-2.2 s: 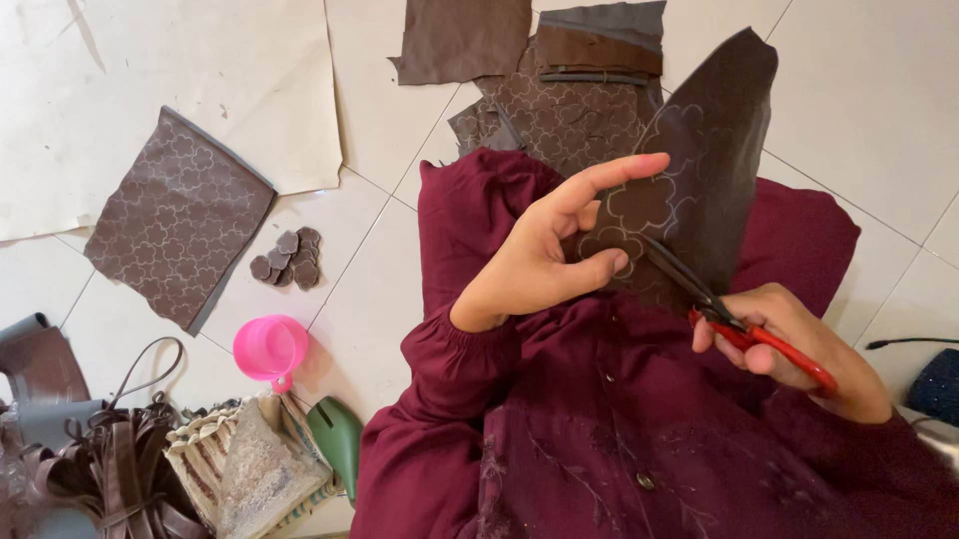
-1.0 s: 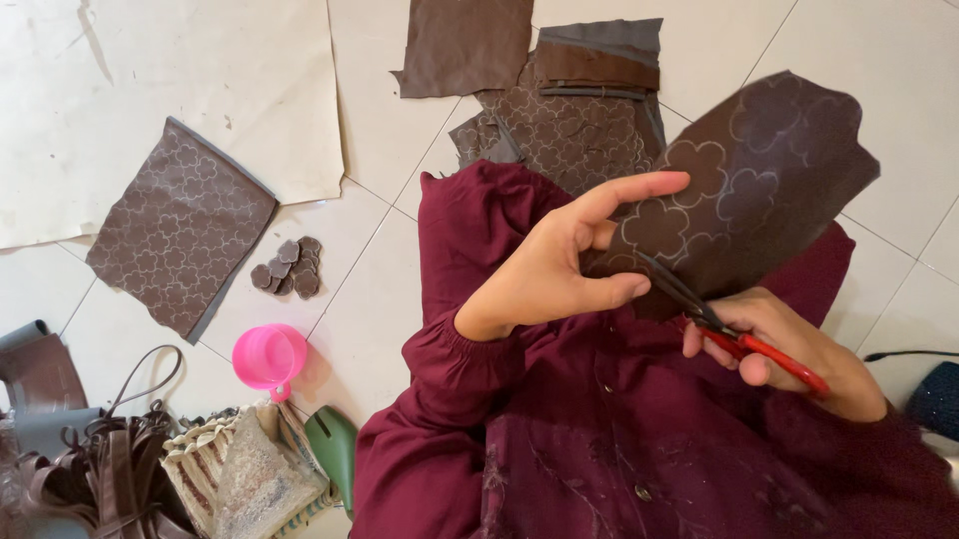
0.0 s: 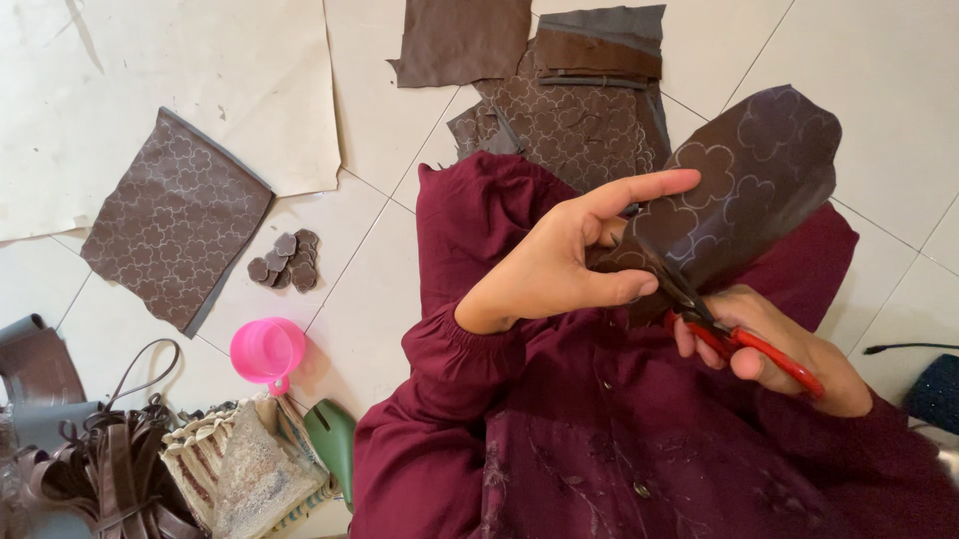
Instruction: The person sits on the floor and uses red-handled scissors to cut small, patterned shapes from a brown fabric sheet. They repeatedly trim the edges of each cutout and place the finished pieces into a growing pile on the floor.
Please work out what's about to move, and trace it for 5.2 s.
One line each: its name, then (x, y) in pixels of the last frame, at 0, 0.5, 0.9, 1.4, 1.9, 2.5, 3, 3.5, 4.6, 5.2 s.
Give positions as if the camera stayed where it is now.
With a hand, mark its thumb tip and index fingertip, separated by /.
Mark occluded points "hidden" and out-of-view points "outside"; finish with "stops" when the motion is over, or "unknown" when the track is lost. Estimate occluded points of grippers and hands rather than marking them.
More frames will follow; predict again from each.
red-handled scissors: (710, 325) (703, 320) (699, 319) (698, 314) (696, 302) (677, 166) (675, 63) (683, 52) (608, 113) (606, 113)
brown fabric sheet with flower outlines: (722, 195) (718, 190) (718, 188) (719, 187) (728, 180) (561, 43) stops
small brown flower cutout: hidden hidden hidden hidden hidden (572, 133) (617, 94) (616, 81) (580, 70) (579, 67)
left hand: (649, 290)/(683, 184) (652, 286)/(686, 178) (647, 285)/(677, 176) (647, 285)/(687, 170) (644, 273)/(683, 160) (581, 121)/(562, 78) (601, 83)/(592, 81) (605, 76)/(605, 70) (584, 73)/(576, 72) (585, 70)/(577, 67)
right hand: (764, 361)/(698, 354) (752, 362)/(676, 348) (752, 355)/(688, 348) (745, 345)/(689, 349) (746, 329)/(697, 341) (675, 184)/(662, 207) (620, 100)/(638, 91) (633, 79)/(651, 71) (595, 120)/(581, 131) (605, 115)/(579, 141)

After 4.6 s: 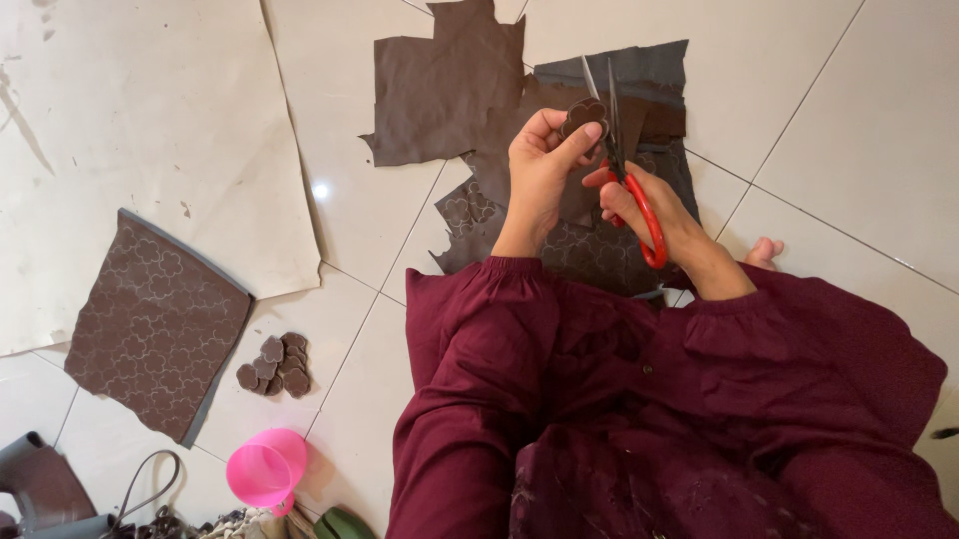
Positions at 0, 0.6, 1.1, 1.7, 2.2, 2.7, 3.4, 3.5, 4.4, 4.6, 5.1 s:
red-handled scissors: (622, 171) (620, 171) (619, 170) (620, 169) (635, 163) (632, 170) (630, 171) (631, 174) (632, 175) (628, 171) (650, 147)
right hand: (607, 187)/(591, 184) (619, 183)/(590, 196) (634, 182)/(605, 207) (625, 180)/(612, 212) (621, 184)/(617, 186) (622, 194)/(615, 195) (636, 186)/(617, 206) (630, 185)/(617, 209) (634, 188)/(633, 215) (627, 186)/(629, 215) (637, 167)/(624, 181)

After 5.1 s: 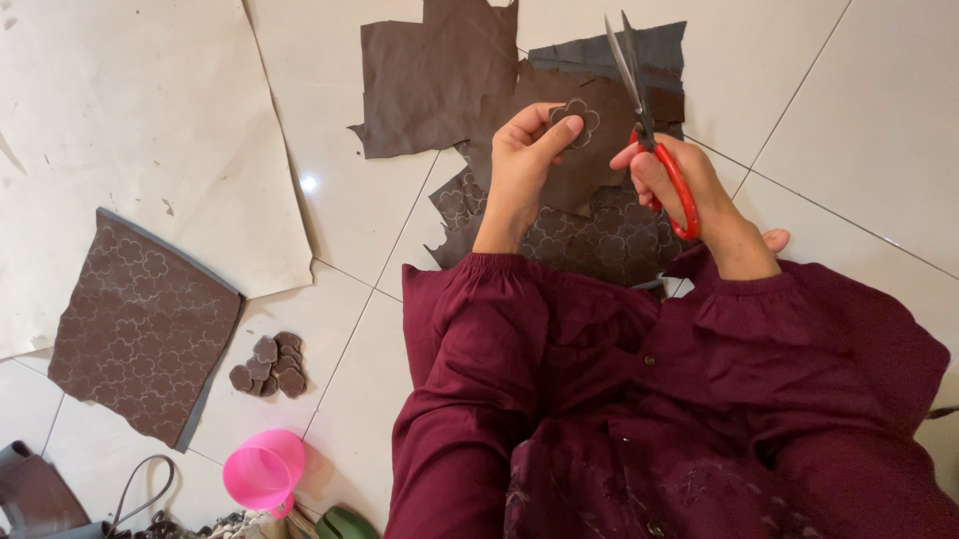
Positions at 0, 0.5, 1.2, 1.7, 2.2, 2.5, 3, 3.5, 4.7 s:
red-handled scissors: (647, 135) (648, 132) (620, 159) stops
small brown flower cutout: (575, 121) (604, 145) (569, 125) (574, 127) (579, 127) (578, 126) (574, 125) (571, 120) (569, 118)
left hand: (574, 121)/(574, 114) (605, 149)/(600, 128) (573, 117)/(567, 105) (584, 123)/(578, 107) (584, 123)/(581, 107) (584, 124)/(580, 104) (584, 125)/(575, 98) (577, 126)/(561, 94) (575, 124)/(556, 96)
right hand: (635, 155)/(621, 169) (618, 166)/(628, 167) (609, 179)/(594, 179) (612, 182)/(595, 182) (619, 176)/(600, 187) (618, 168)/(605, 191) (629, 178)/(623, 200) (624, 177)/(631, 203) (616, 174)/(623, 208)

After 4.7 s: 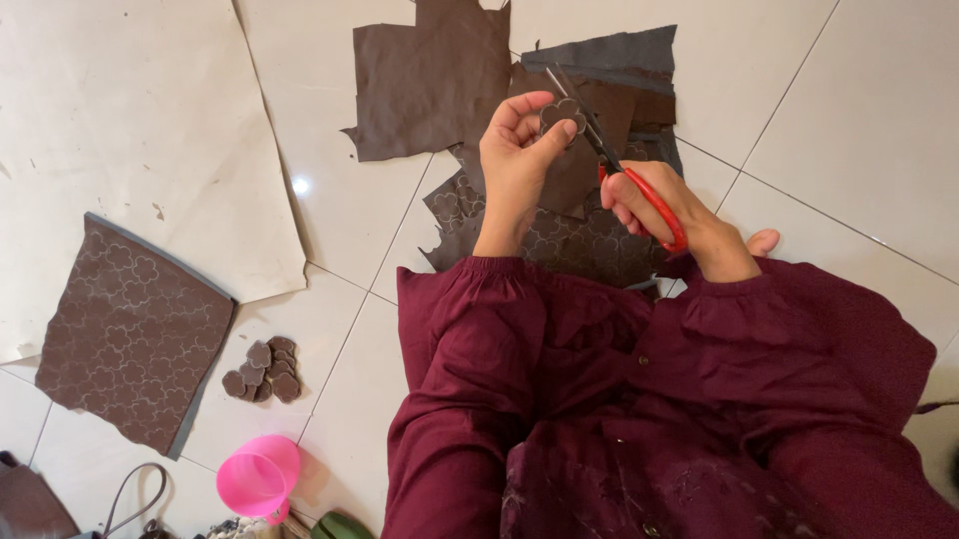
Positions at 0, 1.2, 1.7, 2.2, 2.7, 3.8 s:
red-handled scissors: (611, 163) (613, 157) (660, 124) (659, 122) (629, 152) (625, 154)
small brown flower cutout: (562, 120) (566, 126) (609, 146) (610, 139) (582, 129) (579, 127)
left hand: (568, 126)/(549, 98) (572, 126)/(554, 103) (596, 148)/(597, 113) (597, 131)/(597, 115) (578, 124)/(560, 81) (579, 122)/(552, 78)
right hand: (609, 175)/(616, 209) (611, 169)/(621, 206) (621, 150)/(627, 144) (619, 155)/(625, 151) (619, 171)/(608, 182) (624, 169)/(616, 197)

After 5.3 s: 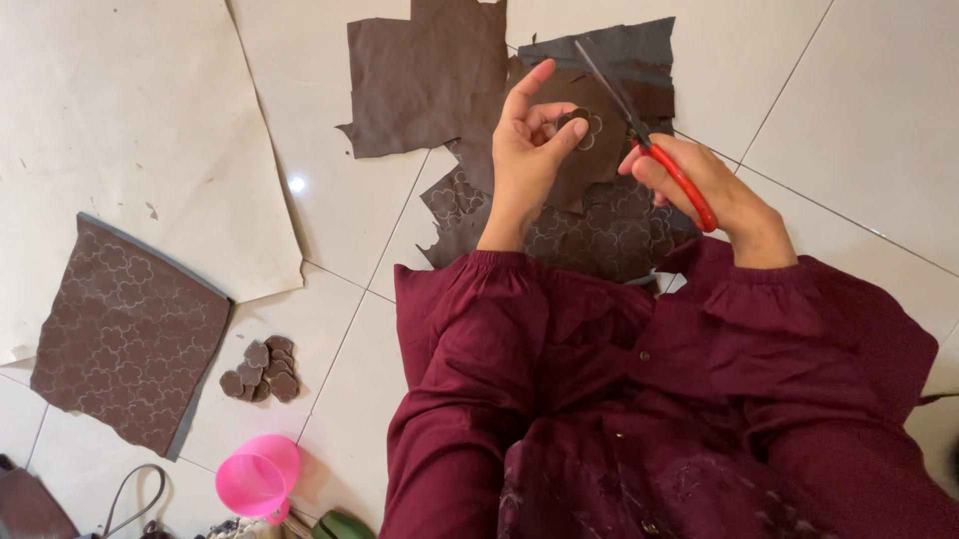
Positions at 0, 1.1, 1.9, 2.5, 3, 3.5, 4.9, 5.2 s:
red-handled scissors: (644, 138) (650, 143) (676, 136) (815, 115) (752, 122) (828, 105) (804, 125) (800, 107)
brown fabric sheet with flower outlines: (560, 150) (560, 150) (560, 150) (547, 127) (556, 126) (667, 135) (681, 175) (599, 99)
small brown flower cutout: (580, 129) (343, 135) (209, 398) stops
left hand: (584, 124)/(549, 61) (333, 135)/(312, 126) (294, 213)/(242, 191) (575, 155)/(537, 99) (564, 124)/(574, 104) (571, 178)/(576, 120) (602, 211)/(601, 183) (577, 162)/(574, 134)
right hand: (632, 161)/(629, 174) (623, 163)/(673, 187) (647, 156)/(699, 182) (782, 130)/(774, 151) (725, 129)/(706, 141) (732, 118)/(784, 98) (743, 113)/(783, 108) (751, 107)/(761, 104)

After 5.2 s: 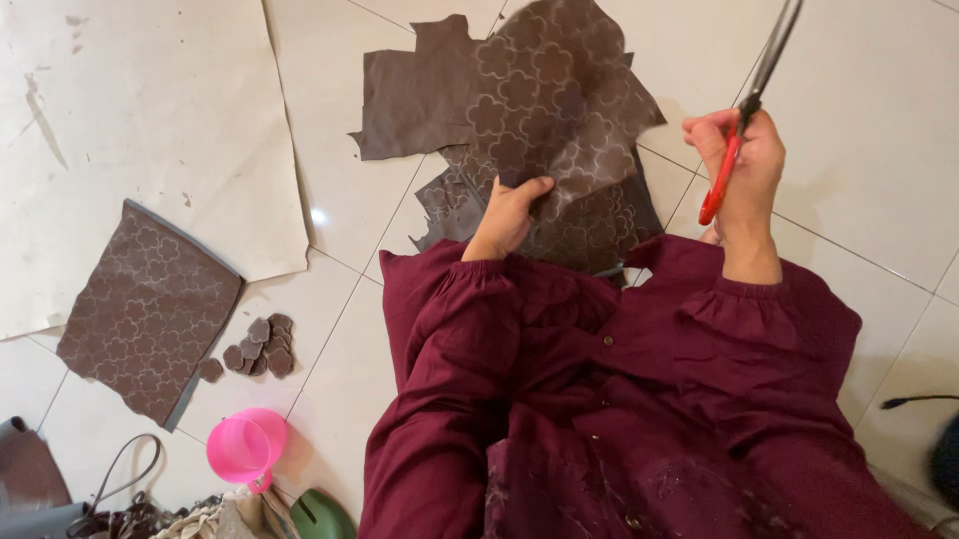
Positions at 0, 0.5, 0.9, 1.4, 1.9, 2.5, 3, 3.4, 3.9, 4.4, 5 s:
red-handled scissors: (742, 123) (628, 155) (632, 150) (595, 204) (588, 199) (590, 191) (587, 185) (586, 181) (590, 179) (600, 176) (612, 185)
brown fabric sheet with flower outlines: (557, 102) (528, 91) (547, 98) (459, 84) (482, 97) (486, 102) (490, 103) (490, 100) (495, 100) (504, 103) (513, 104)
left hand: (554, 171)/(553, 148) (549, 152)/(547, 136) (568, 180)/(571, 166) (516, 132)/(518, 121) (544, 143)/(544, 139) (555, 150)/(552, 141) (556, 153)/(555, 148) (554, 153)/(550, 141) (557, 152)/(553, 144) (559, 155)/(558, 150) (558, 166)/(555, 164)
right hand: (700, 123)/(710, 122) (591, 165)/(591, 165) (588, 167)/(602, 164) (571, 214)/(591, 220) (565, 205)/(579, 216) (573, 194)/(576, 211) (576, 190)/(579, 212) (577, 189)/(582, 215) (582, 187)/(592, 212) (583, 189)/(604, 208) (603, 201)/(626, 218)

